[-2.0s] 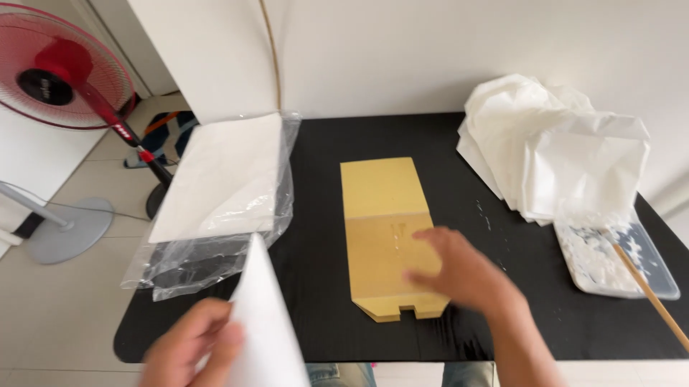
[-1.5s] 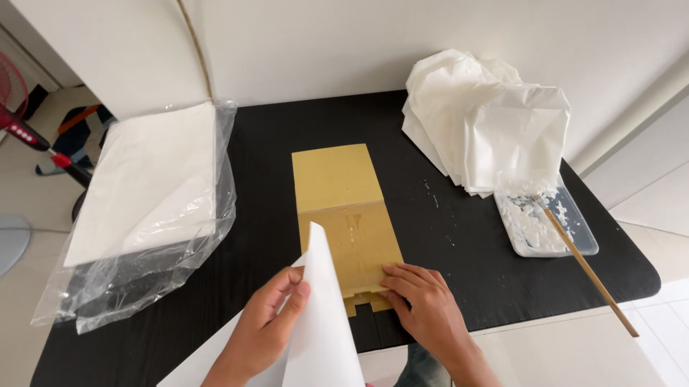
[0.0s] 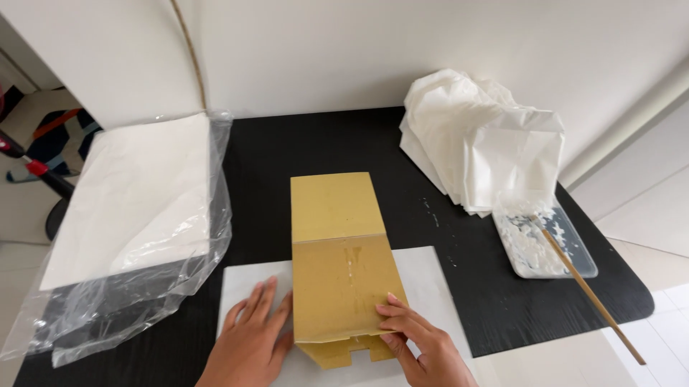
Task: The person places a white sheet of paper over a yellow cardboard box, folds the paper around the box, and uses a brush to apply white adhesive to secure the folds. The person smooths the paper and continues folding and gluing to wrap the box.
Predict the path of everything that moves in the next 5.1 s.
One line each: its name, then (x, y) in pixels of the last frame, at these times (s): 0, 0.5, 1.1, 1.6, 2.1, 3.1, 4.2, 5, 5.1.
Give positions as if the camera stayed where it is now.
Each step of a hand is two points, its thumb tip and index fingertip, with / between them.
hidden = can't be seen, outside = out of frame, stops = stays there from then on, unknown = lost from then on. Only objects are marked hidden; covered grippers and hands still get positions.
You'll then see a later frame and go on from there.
white paper sheet: (344, 373) (342, 376) (348, 364) (348, 347) stops
flat yellow cardboard box: (342, 261) (340, 261) (342, 251) (340, 243) (337, 239) (338, 244) stops
left hand: (291, 334)/(291, 292) (291, 315)/(284, 275) (292, 296)/(285, 267) (320, 286)/(298, 231) (316, 282)/(295, 228) (291, 269)/(255, 227) (289, 265)/(261, 225) (266, 253)/(224, 214) (262, 252)/(228, 210)
right hand: (386, 336)/(381, 332) (384, 336)/(376, 330) (380, 331)/(375, 320) (371, 332)/(377, 318) (368, 327)/(386, 329) (380, 309)/(381, 273) stops

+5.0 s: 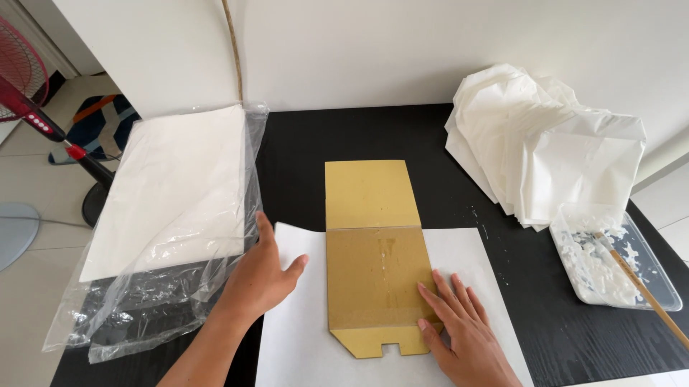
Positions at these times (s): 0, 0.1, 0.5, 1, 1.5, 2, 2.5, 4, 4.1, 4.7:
white paper sheet: (385, 364) (387, 364) (400, 368) (371, 321) (376, 321) (377, 322) (383, 311) (383, 316) (384, 317) (380, 312)
flat yellow cardboard box: (376, 250) (375, 252) (378, 252) (388, 251) (389, 252) (386, 254) (389, 246) stops
left hand: (302, 258)/(259, 214) (299, 257)/(264, 210) (322, 241)/(311, 202) (356, 261)/(358, 228) (366, 306)/(350, 248) (362, 306)/(341, 245) (360, 341)/(341, 264) (367, 372)/(359, 267) (367, 378)/(362, 268) outside/(392, 376)
right hand: (422, 324)/(419, 284) (421, 324)/(419, 284) (422, 325)/(418, 287) (422, 324)/(418, 288) (424, 328)/(419, 292) (427, 331)/(426, 289) (430, 363)/(426, 320) (431, 360)/(425, 348) stops

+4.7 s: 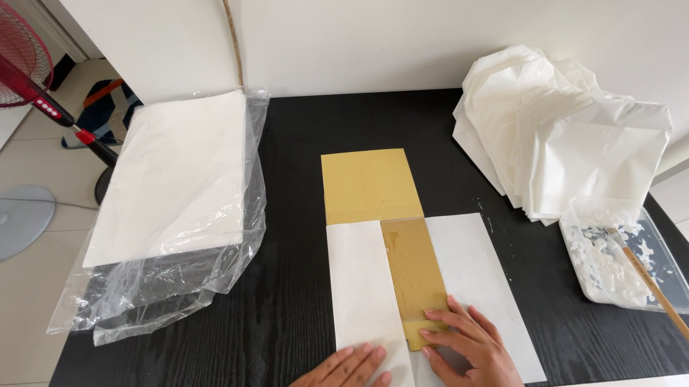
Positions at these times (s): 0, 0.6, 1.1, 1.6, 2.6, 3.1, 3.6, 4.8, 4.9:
white paper sheet: (379, 303) (382, 306) (378, 291) (380, 286) (377, 283) (382, 283) (386, 286) (395, 287) (392, 285)
flat yellow cardboard box: (389, 239) (394, 239) (389, 228) (389, 228) (385, 223) (378, 179) stops
left hand: outside/(388, 367) (367, 294)/(352, 235) (384, 310)/(368, 234) (386, 313)/(371, 235) (384, 315)/(370, 234) (389, 317)/(373, 232) (389, 313)/(372, 232) (385, 291)/(378, 237) (386, 294)/(380, 238)
right hand: (428, 352)/(425, 339) (427, 348)/(421, 335) (426, 340)/(450, 302) (427, 341)/(474, 301) (406, 337)/(412, 295) (435, 348)/(499, 321) (453, 334)/(502, 294) (421, 247)/(434, 214) (418, 247)/(431, 213)

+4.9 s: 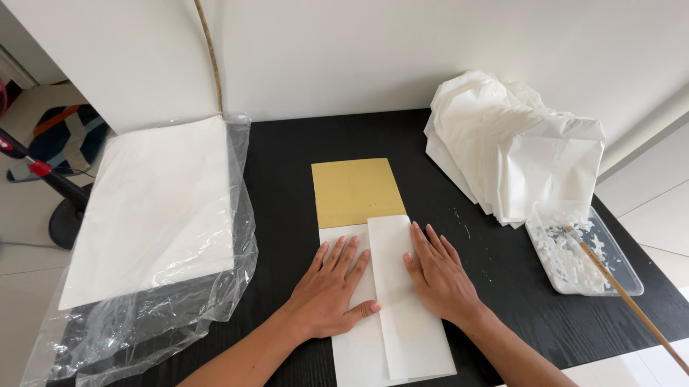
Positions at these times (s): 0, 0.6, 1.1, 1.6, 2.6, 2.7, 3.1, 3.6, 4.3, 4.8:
flat yellow cardboard box: (356, 197) (356, 197) (356, 197) (356, 197) (356, 197) (356, 197) (365, 196) (373, 196) (382, 199) (380, 198)
left hand: (381, 306)/(369, 252) (384, 246)/(360, 214) (381, 245)/(368, 229) (380, 248)/(365, 232) (377, 241)/(361, 239) (377, 242)/(361, 242) (375, 317)/(362, 253) (380, 312)/(369, 256) (376, 305)/(374, 258) (386, 308)/(380, 259)
right hand: (406, 257)/(414, 225) (394, 261)/(412, 228) (389, 262)/(409, 229) (412, 262)/(425, 228) (409, 383)/(417, 302) (420, 386)/(420, 321) (426, 378)/(421, 327) (430, 373)/(406, 342) (422, 308)/(417, 260) (406, 290)/(405, 248)

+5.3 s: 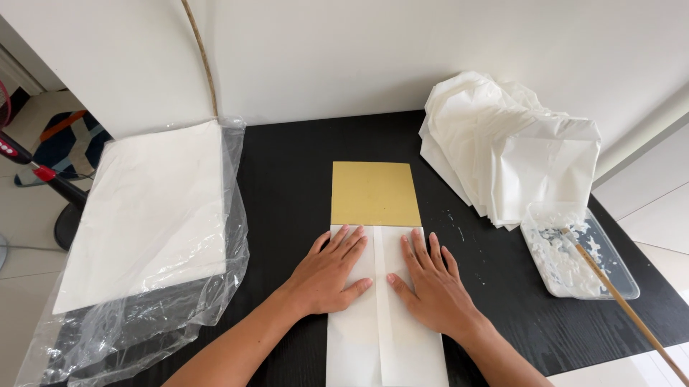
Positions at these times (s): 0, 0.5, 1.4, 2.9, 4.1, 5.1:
white paper sheet: (382, 303) (385, 303) (388, 304) (389, 300) (385, 283) (384, 291)
left hand: (370, 280)/(365, 237) (377, 280)/(370, 238) (386, 283)/(393, 253) (402, 316)/(392, 250) (396, 331)/(388, 239) (386, 248)/(384, 233)
right hand: (391, 276)/(403, 237) (387, 273)/(402, 236) (385, 272)/(402, 238) (441, 316)/(434, 281) (411, 258)/(417, 226) (354, 351)/(338, 305)

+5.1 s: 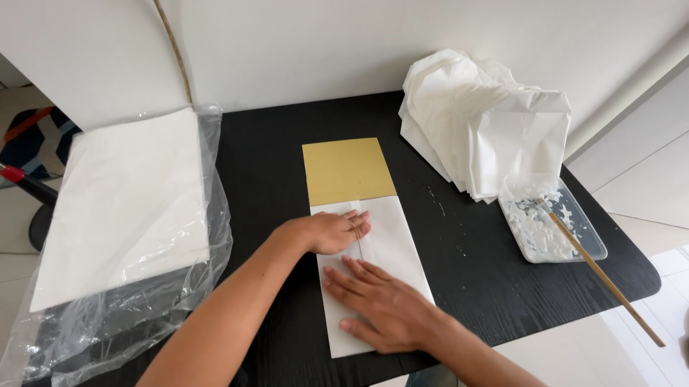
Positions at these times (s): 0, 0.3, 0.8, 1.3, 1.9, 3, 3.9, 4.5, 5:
white paper sheet: (368, 267) (368, 267) (367, 269) (382, 270) (412, 248) (422, 250) (418, 257) (429, 270) (428, 265)
long wooden glue brush: (598, 270) (598, 270) (598, 270) (598, 270) (612, 270) (653, 288) (665, 273) (601, 274) (549, 245)
left hand: (369, 225)/(368, 212) (366, 229)/(367, 218) (364, 233)/(370, 223) (371, 190)/(367, 174) (432, 202)/(434, 179) (427, 194)/(424, 201) (431, 196)/(428, 194) (432, 226)/(442, 195) (432, 223)/(436, 201)
right hand: (341, 324)/(323, 282) (333, 358)/(314, 315) (384, 350)/(388, 304) (448, 316)/(451, 329) (635, 290)/(628, 281) outside/(679, 297) outside/(685, 274) (662, 294)/(643, 284) (588, 255)/(575, 251)

